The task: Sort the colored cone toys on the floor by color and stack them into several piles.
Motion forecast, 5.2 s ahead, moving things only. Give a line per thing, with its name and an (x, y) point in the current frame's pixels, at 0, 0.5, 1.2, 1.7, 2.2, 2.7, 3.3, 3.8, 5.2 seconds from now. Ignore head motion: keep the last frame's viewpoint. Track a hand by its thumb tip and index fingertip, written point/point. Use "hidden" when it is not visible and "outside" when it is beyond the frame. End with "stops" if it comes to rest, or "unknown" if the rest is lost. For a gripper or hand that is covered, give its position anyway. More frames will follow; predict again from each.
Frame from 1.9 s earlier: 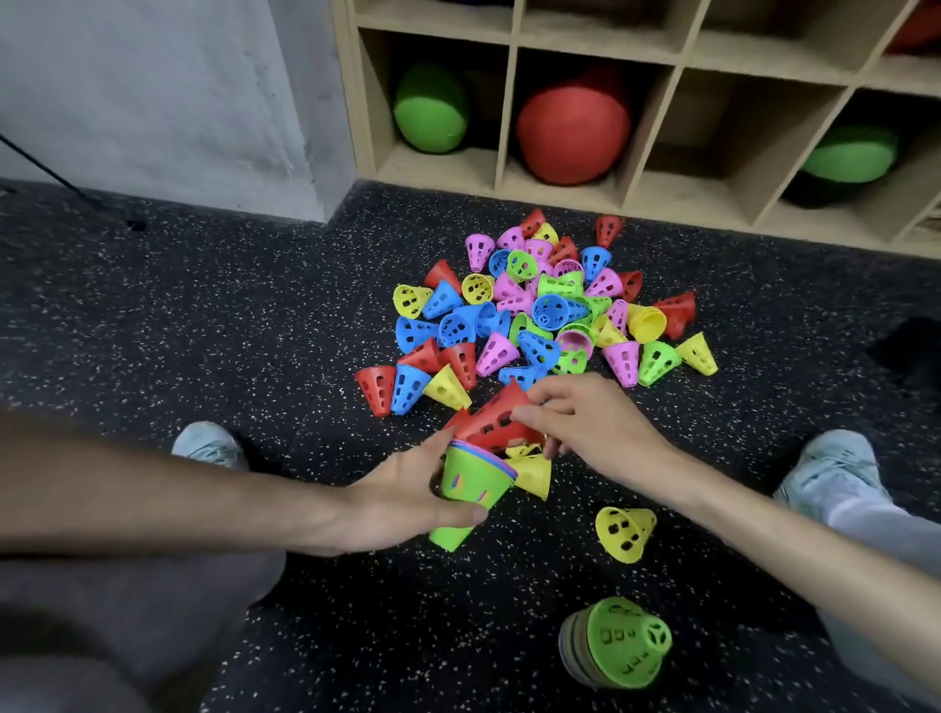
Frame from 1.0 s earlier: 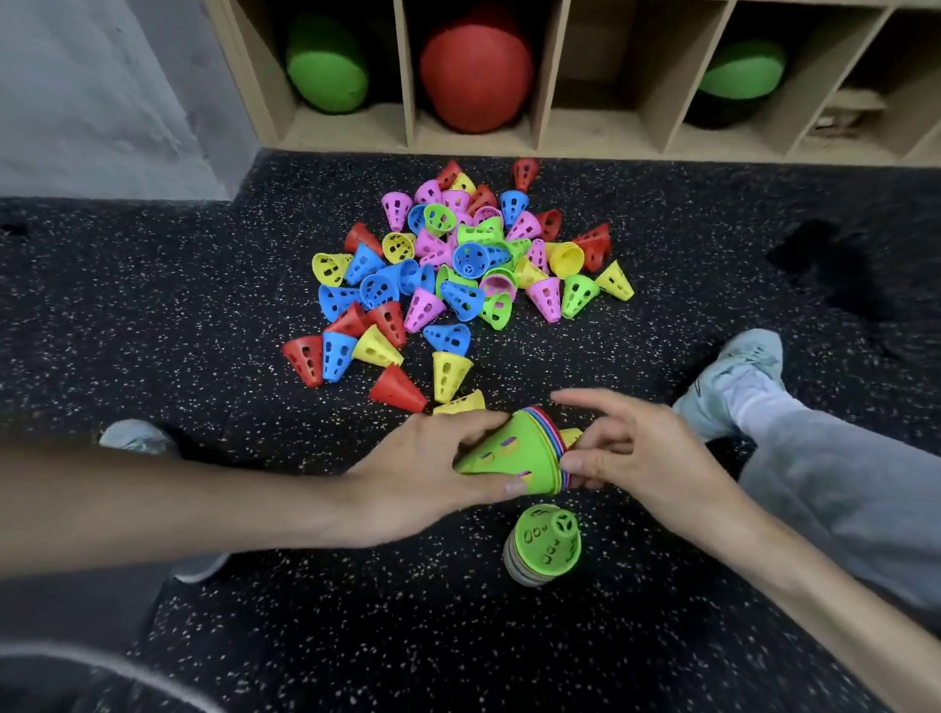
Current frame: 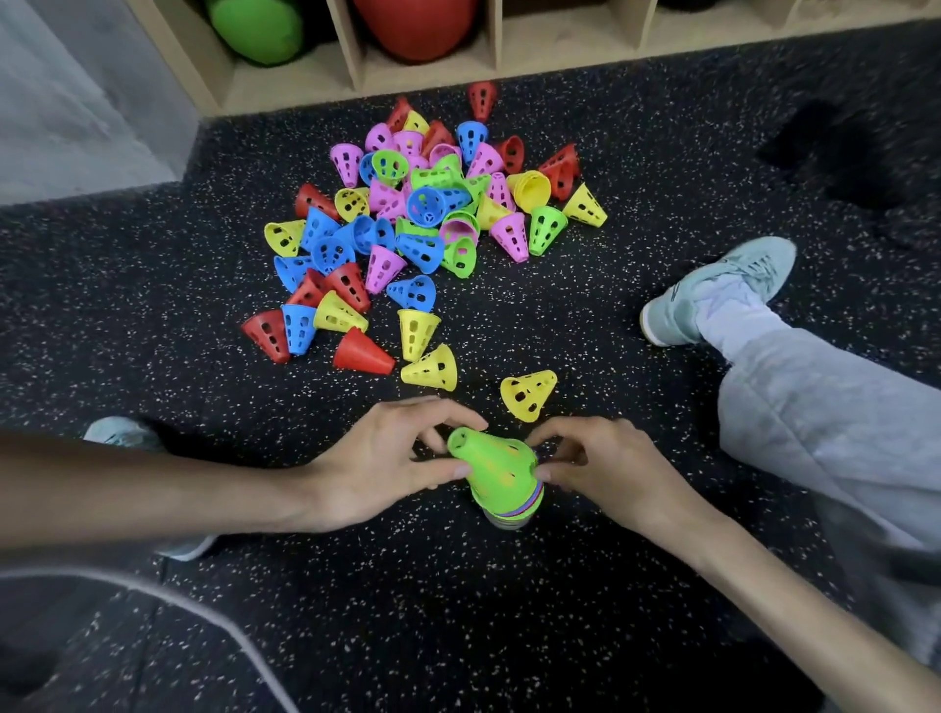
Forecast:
yellow cone: (528, 394) (528, 394) (516, 397) (523, 383) (542, 383) (543, 382) (481, 329) (447, 273) (431, 276)
left hand: (465, 469)/(483, 426) (461, 453)/(470, 405) (431, 418)/(414, 376) (455, 397)/(437, 336) (444, 410)/(428, 356) (445, 406)/(429, 354) (406, 366)/(393, 337) (391, 299)/(376, 278) (365, 278)/(364, 261)
right hand: (531, 471)/(521, 447) (528, 417)/(523, 406) (506, 394)/(489, 378) (541, 397)/(518, 372) (551, 380)/(547, 388) (537, 365)/(541, 372) (495, 307)/(495, 307) (461, 269)/(464, 264) (426, 278)/(427, 272)

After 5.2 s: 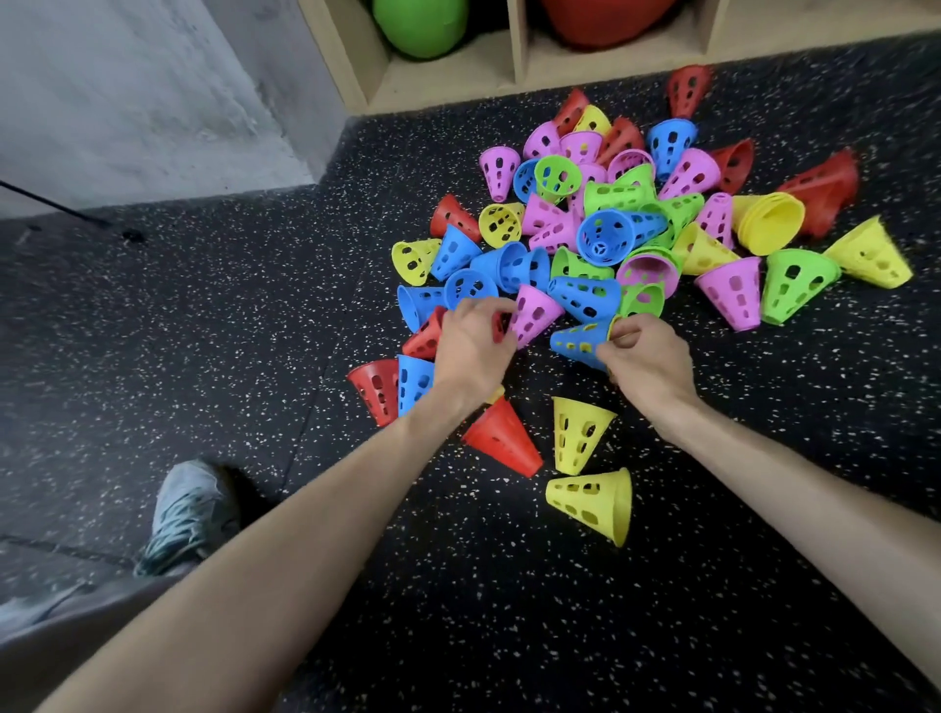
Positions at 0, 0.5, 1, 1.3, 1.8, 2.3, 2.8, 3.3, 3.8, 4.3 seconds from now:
yellow cone: (606, 341) (618, 335) (511, 255) (413, 328) (430, 395) (399, 448) (403, 453) stops
blue cone: (581, 344) (588, 340) (494, 288) (415, 343) (433, 405) (403, 454) (407, 458) stops
red cone: (498, 326) (488, 360) (491, 364) (448, 375) (464, 433) (419, 470) (422, 475) stops
pink cone: (534, 313) (534, 313) (534, 313) (534, 313) (534, 313) (519, 332) (536, 315) (523, 333) (509, 355) (444, 333)
left hand: (511, 335)/(512, 309) (480, 333)/(483, 333) (467, 342)/(467, 334) (398, 358)/(402, 344) (443, 415)/(431, 389) (421, 469)/(384, 439) (414, 468)/(381, 441) stops
right hand: (602, 347)/(605, 339) (617, 335)/(620, 321) (535, 276)/(516, 262) (435, 341)/(404, 335) (477, 397)/(428, 403) (494, 344)/(474, 343) (546, 317)/(529, 288) (531, 344)/(517, 319) (524, 358)/(512, 333) (454, 325)/(432, 319)

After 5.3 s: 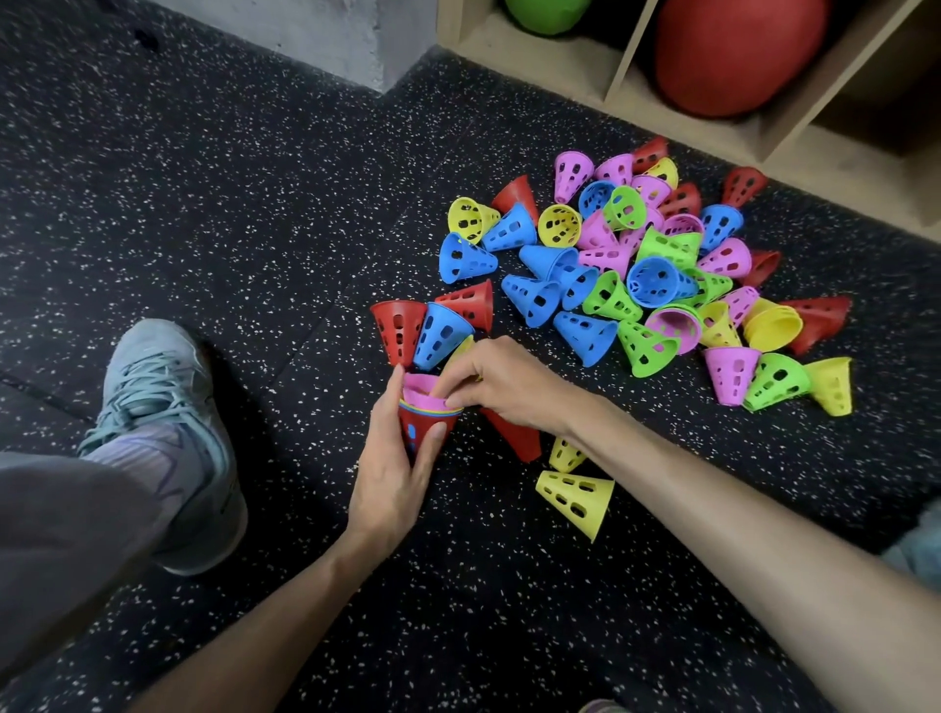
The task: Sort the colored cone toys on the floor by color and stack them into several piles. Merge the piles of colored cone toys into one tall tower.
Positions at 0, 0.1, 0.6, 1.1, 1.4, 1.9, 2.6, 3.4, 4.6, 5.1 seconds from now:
red cone: (422, 428) (426, 431) (422, 427) (418, 429) (423, 427) (595, 512) (768, 682) outside outside outside
green cone: (645, 348) (645, 348) (648, 346) (649, 344) (681, 362) outside hidden hidden hidden hidden
left hand: (436, 422)/(398, 366) (439, 426)/(415, 374) (431, 420)/(411, 382) (433, 418)/(413, 383) (450, 424)/(417, 389) (711, 661)/(646, 491) outside outside (658, 580)/(632, 463) (518, 431)/(492, 376)
right hand: (447, 405)/(432, 396) (448, 415)/(431, 408) (592, 337)/(580, 327) (618, 374)/(626, 344) (696, 367)/(675, 360) (813, 624)/(802, 518) outside outside (747, 616)/(747, 500) (655, 495)/(658, 439)

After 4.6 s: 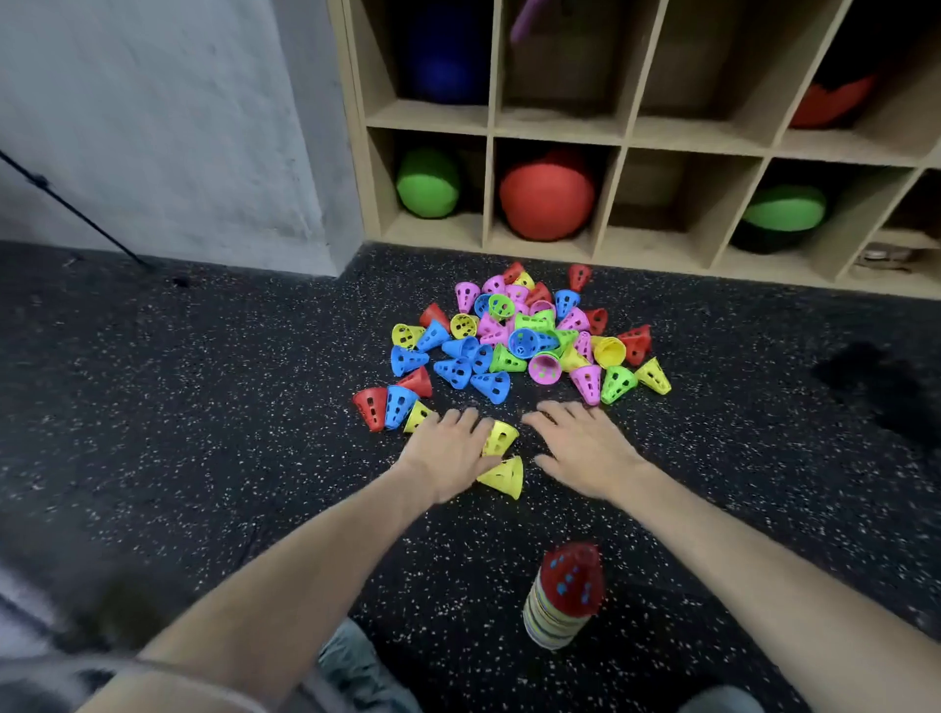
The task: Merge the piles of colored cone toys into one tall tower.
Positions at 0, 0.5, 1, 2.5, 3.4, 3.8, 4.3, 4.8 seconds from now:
blue cone: (398, 406) (398, 406) (404, 396) (520, 397) (575, 403) (573, 412) (574, 412) (577, 421)
green cone: (617, 384) (617, 384) (617, 384) (617, 384) (616, 383) (617, 386) (616, 402) (586, 401)
left hand: (499, 454)/(484, 414) (447, 437)/(428, 413) (416, 399)/(406, 385) (524, 405)/(513, 367) (580, 408)/(562, 376) (576, 417)/(552, 387) stops
right hand: (534, 454)/(527, 410) (528, 447)/(528, 420) (520, 434)/(521, 415) (553, 388)/(549, 381) (623, 386)/(610, 380) (627, 384)/(622, 369) (629, 386)/(624, 376) (600, 382)/(591, 376)

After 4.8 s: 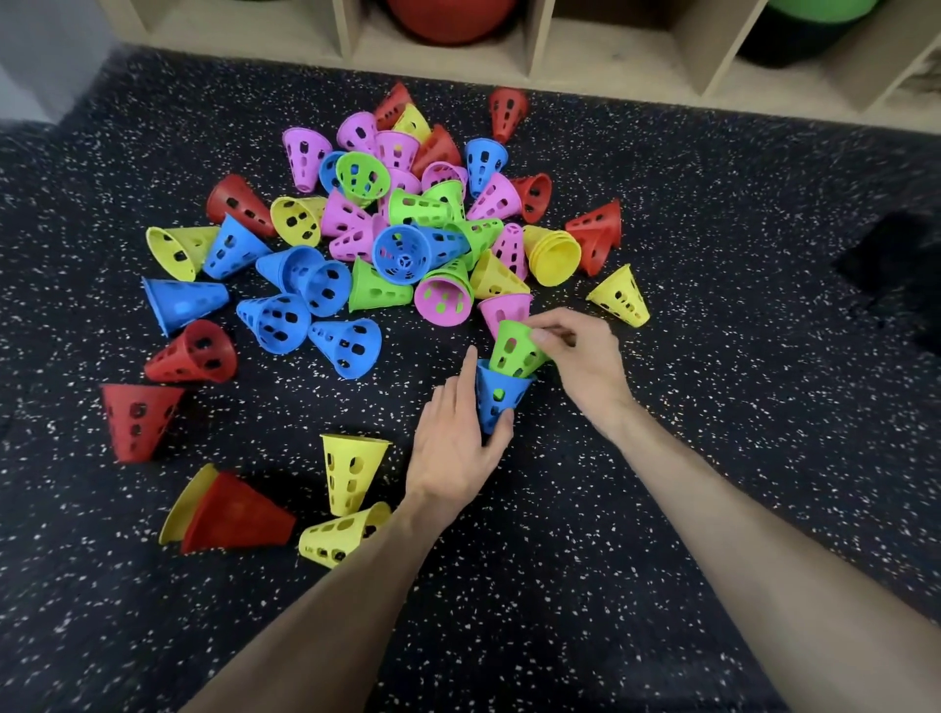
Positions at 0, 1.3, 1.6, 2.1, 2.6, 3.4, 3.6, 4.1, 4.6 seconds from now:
blue cone: (498, 395) (498, 393) (498, 394) (479, 380) (480, 375) (484, 385) (483, 383) (481, 382) (439, 390)
green cone: (516, 351) (504, 370) (505, 369) (481, 356) hidden hidden hidden hidden hidden
yellow cone: (619, 295) (611, 296) (590, 311) (501, 318) (487, 350) (491, 360) (492, 359) (488, 356) (454, 353)
red cone: (594, 253) (594, 253) (594, 253) (594, 253) (594, 253) (594, 253) (585, 259) (595, 277) (513, 303)
left hand: (507, 406)/(461, 345) (505, 398)/(469, 351) (505, 398)/(469, 349) (489, 388)/(446, 342) (485, 385)/(440, 334) (494, 389)/(455, 349) (494, 385)/(456, 346) (490, 385)/(453, 346) (457, 406)/(410, 326)
right hand: (537, 334)/(521, 325) (613, 322)/(603, 264) (603, 297)/(600, 294) (526, 301)/(517, 309) (519, 353)/(499, 362) (582, 282)/(576, 252) (581, 281)/(579, 243) (630, 284)/(609, 263) (562, 278)/(536, 228)

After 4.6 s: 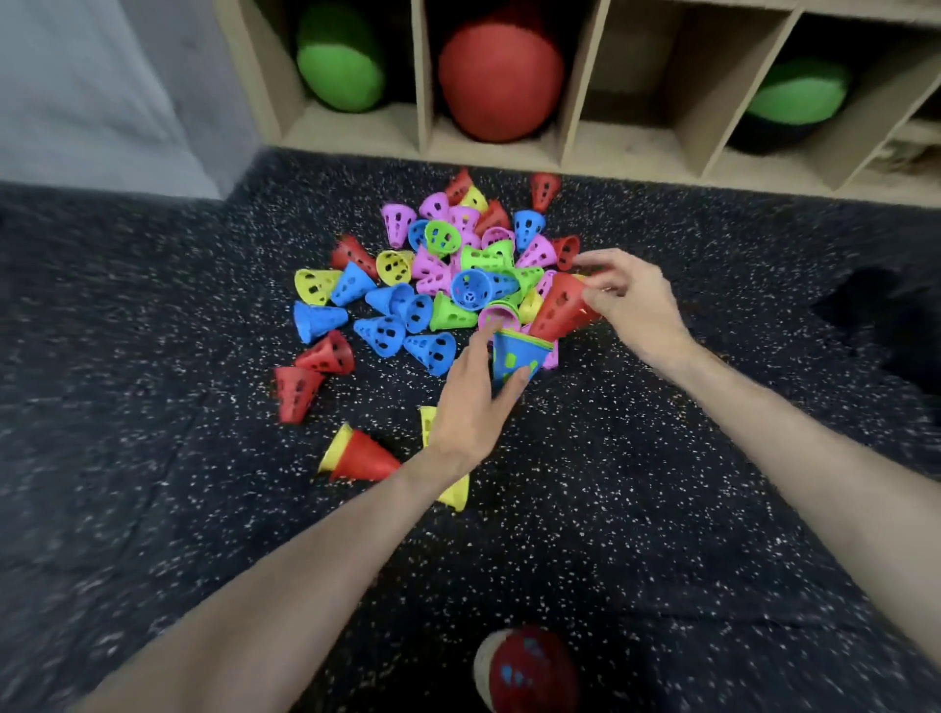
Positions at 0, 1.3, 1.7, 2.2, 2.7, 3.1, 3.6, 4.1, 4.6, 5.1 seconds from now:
blue cone: (516, 359) (469, 489) (496, 481) (529, 469) (557, 414) (576, 416) (580, 421) (600, 421) (596, 406) (635, 506)
red cone: (562, 307) (484, 468) (515, 461) (560, 449) (592, 401) (612, 404) (615, 411) (639, 416) (656, 396) (733, 530)
pink cone: (550, 354) (550, 354) (550, 354) (550, 354) (550, 354) (550, 354) (549, 343) (542, 395) (536, 476) (575, 568)
left hand: (528, 367)/(499, 321) (460, 508)/(428, 461) (468, 497)/(460, 476) (486, 492)/(485, 474) (525, 399)/(517, 378) (548, 361)/(541, 341) (548, 350)/(550, 342) (557, 386)/(538, 361) (543, 500)/(541, 397) (596, 575)/(606, 445)
right hand: (591, 293)/(576, 265) (493, 492)/(477, 469) (518, 484)/(506, 460) (555, 465)/(543, 445) (579, 418)/(576, 395) (597, 422)/(595, 405) (602, 426)/(605, 410) (619, 426)/(622, 408) (639, 420)/(624, 387) (687, 525)/(671, 475)

